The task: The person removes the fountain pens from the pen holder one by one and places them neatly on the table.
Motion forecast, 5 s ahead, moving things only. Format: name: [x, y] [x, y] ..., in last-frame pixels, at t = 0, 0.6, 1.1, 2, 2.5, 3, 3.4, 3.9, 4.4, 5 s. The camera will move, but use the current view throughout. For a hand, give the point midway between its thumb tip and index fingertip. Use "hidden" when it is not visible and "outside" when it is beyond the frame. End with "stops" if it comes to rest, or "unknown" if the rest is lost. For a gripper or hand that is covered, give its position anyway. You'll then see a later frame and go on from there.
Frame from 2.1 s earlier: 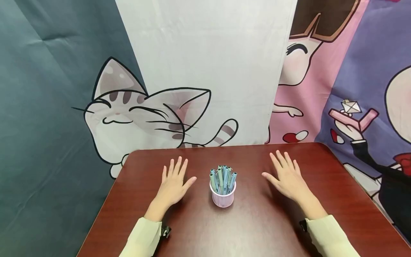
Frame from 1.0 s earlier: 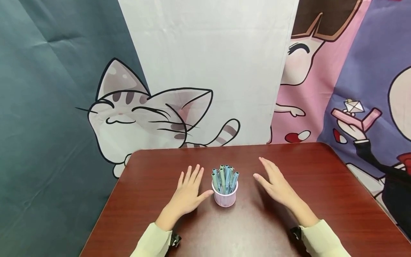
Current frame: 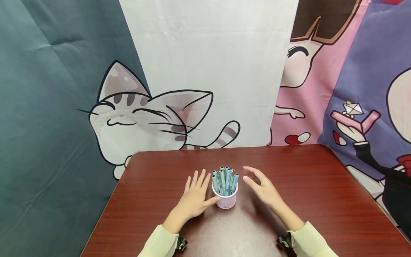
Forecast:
blue fountain pen: [233, 186] [233, 186] [233, 186] [233, 187] [235, 184] [238, 176] [243, 171] [250, 172] [255, 175] [256, 178]
right hand: [244, 174] [239, 178] [237, 179] [234, 181] [237, 174] [240, 166] [248, 157] [253, 155] [255, 157] [256, 159]

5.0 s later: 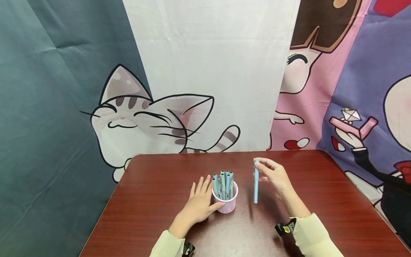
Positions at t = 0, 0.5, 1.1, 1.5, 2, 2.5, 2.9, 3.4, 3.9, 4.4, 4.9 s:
blue fountain pen: [256, 181] [256, 183] [257, 185] [256, 186] [255, 188] [255, 190] [255, 192] [254, 195] [250, 197] stops
right hand: [256, 162] [255, 165] [254, 168] [255, 170] [253, 171] [252, 173] [251, 176] [249, 180] [246, 184] stops

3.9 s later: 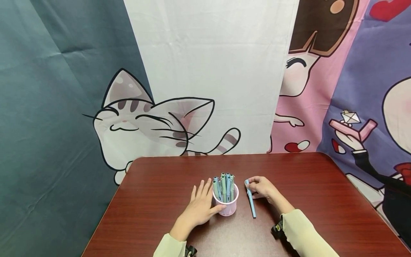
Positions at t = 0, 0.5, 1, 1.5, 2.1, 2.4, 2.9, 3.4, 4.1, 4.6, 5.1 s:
right hand: [246, 186] [246, 187] [246, 187] [246, 187] [247, 187] [248, 185] [249, 177] [245, 175] [237, 178] [233, 179] [231, 181]

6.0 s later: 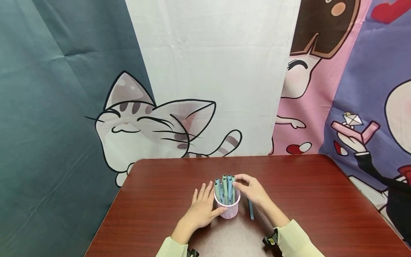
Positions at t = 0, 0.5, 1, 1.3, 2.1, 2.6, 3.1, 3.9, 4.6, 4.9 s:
green fountain pen: [233, 192] [233, 190] [235, 184] [236, 181] [245, 177] [252, 180] [258, 184] [266, 190] [268, 196] [269, 199]
right hand: [233, 183] [233, 178] [236, 172] [237, 169] [249, 162] [254, 164] [261, 167] [266, 173] [267, 179] [266, 182]

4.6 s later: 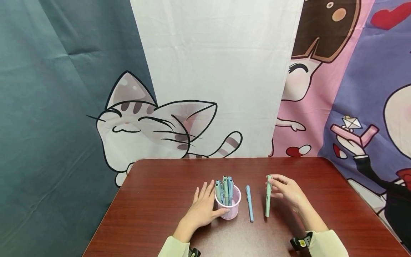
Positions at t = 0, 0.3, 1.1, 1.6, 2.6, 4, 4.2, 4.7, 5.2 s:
green fountain pen: [268, 197] [269, 200] [265, 202] [264, 204] [258, 209] [261, 205] stops
right hand: [267, 180] [267, 183] [262, 185] [260, 188] [257, 193] [256, 192] [256, 191] [256, 191] [257, 182]

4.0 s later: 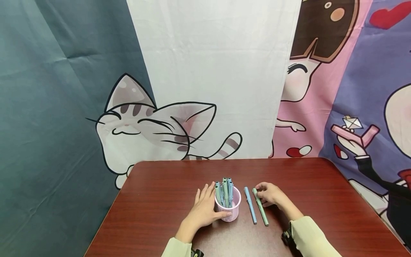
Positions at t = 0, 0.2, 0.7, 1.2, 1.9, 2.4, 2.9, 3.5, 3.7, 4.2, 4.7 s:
right hand: [256, 194] [256, 193] [256, 193] [257, 183] [248, 181] [242, 182] [237, 185] [234, 187] [233, 187] [231, 187] [230, 187]

